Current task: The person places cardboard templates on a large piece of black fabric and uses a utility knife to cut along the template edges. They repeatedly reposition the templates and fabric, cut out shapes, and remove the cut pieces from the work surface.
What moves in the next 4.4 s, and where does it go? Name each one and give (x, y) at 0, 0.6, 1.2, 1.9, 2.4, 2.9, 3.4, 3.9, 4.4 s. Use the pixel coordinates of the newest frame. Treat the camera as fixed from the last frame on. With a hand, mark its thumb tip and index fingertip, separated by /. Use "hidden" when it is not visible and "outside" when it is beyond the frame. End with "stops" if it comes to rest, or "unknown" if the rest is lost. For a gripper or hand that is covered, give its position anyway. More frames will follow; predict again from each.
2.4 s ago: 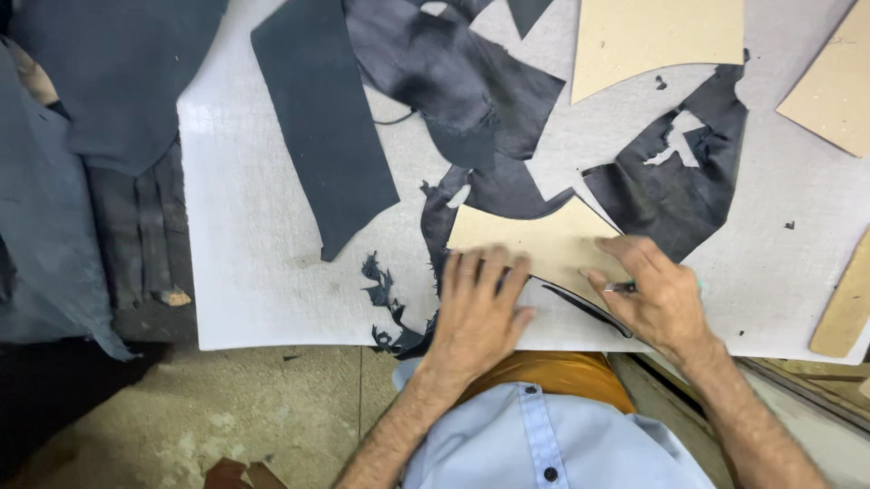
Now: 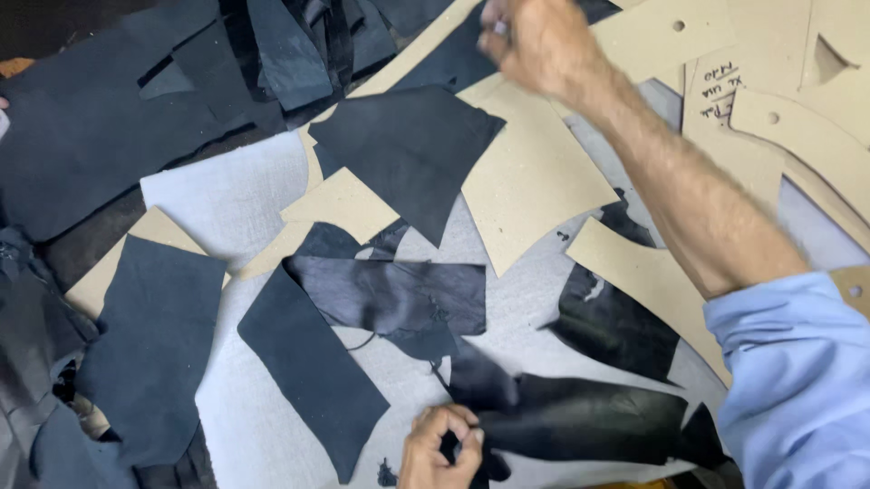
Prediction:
teal utility knife: (500, 27) (618, 374) (618, 274) (698, 239) (786, 200) (604, 342) (594, 320) hidden hidden
shiny black leather panel: (582, 418) (485, 410) (505, 300) (490, 294) (499, 289) (481, 260) (484, 295) (489, 343) (404, 408)
matte dark leather panel: (449, 61) (449, 61) (449, 61) (602, 94) (841, 144) (472, 326) (476, 303) (503, 389) (402, 425)
left hand: (476, 439)/(463, 442) (396, 422)/(398, 402) (396, 318)/(389, 296) (401, 307)/(379, 296) (395, 291)/(369, 277) (386, 285)/(367, 269) (393, 297)/(367, 269) (422, 439)/(468, 375) (307, 475)/(316, 425)
right hand: (483, 95)/(475, 77) (583, 395)/(576, 379) (579, 275)/(581, 252) unknown

